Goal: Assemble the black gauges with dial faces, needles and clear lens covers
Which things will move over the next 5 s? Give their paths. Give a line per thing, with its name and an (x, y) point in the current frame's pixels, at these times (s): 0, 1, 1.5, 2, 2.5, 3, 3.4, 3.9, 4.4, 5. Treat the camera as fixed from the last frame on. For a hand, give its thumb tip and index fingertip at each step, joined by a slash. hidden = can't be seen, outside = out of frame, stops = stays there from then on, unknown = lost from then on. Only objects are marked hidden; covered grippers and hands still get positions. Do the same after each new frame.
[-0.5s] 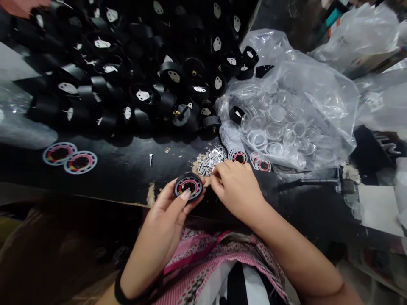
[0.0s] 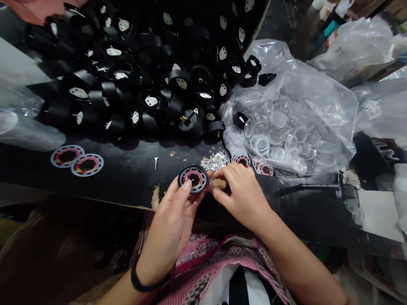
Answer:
black gauge with dial face: (193, 180) (221, 186) (217, 191) (218, 189) (244, 195) (244, 194) (244, 193) (240, 190) (238, 188) (233, 184)
black rod tool: (307, 187) (307, 187) (307, 187) (307, 187) (255, 194) (252, 195) (323, 182) (332, 189) stops
silver gauge needle: (211, 184) (223, 191) (222, 198) (218, 189) (243, 194) (243, 194) (244, 192) (240, 190) (237, 187) (232, 183)
left hand: (192, 176)/(200, 172) (225, 190)/(224, 179) (218, 199)/(219, 183) (218, 186)/(224, 183) (239, 190)/(247, 191) (240, 190)/(247, 192) (237, 189)/(246, 191) (235, 185)/(237, 179) (236, 187)/(236, 184) (226, 177)/(235, 178)
right hand: (212, 183)/(215, 182) (227, 189)/(231, 200) (226, 195)/(233, 207) (341, 182)/(333, 183) (278, 190)/(272, 195) (253, 208)/(257, 222) (337, 184)/(335, 183) (274, 194)/(268, 191) (240, 188)/(239, 193) (263, 154)/(260, 145)

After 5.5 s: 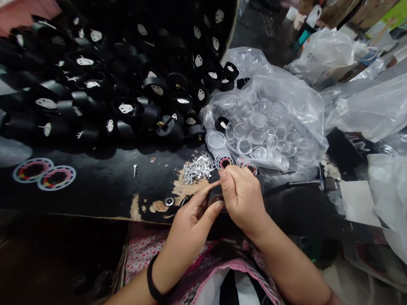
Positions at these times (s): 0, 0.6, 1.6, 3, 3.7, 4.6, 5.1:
black gauge housing: hidden hidden (179, 194) (200, 189) (169, 201) (159, 189) (159, 179)
red and grey dial face: (223, 163) (223, 163) (225, 163) (203, 191) (171, 200) (162, 187) (163, 179)
left hand: (221, 199)/(222, 182) (93, 242)/(87, 215) (181, 194)/(183, 177) (194, 193)/(199, 178) (169, 198)/(174, 189) (153, 188)/(161, 180) (158, 177)/(166, 170)
right hand: (221, 169)/(222, 188) (181, 191)/(185, 204) (216, 172)/(217, 158) (205, 184)/(209, 182) (194, 171)/(193, 171) (194, 168)/(196, 170) (185, 179)/(190, 178)

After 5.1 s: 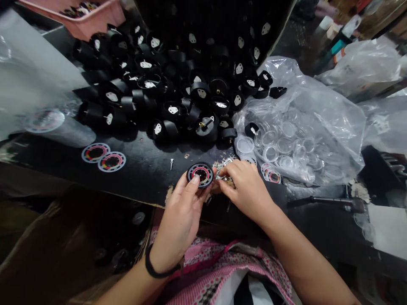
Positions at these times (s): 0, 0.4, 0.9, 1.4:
black gauge housing: (200, 175) (223, 179) (230, 185) (226, 190)
black rod tool: (316, 201) (316, 201) (316, 201) (248, 201)
red and grey dial face: (200, 175) (223, 180) (231, 188) (226, 190)
silver gauge needle: (219, 177) (227, 184) (233, 191) (226, 192)
left hand: (200, 173)/(205, 168) (223, 179)/(222, 169) (236, 190)/(232, 178) (227, 191)/(227, 184)
right hand: (216, 178)/(219, 178) (231, 184)/(232, 192) (238, 190)/(241, 200) (264, 193)/(273, 207)

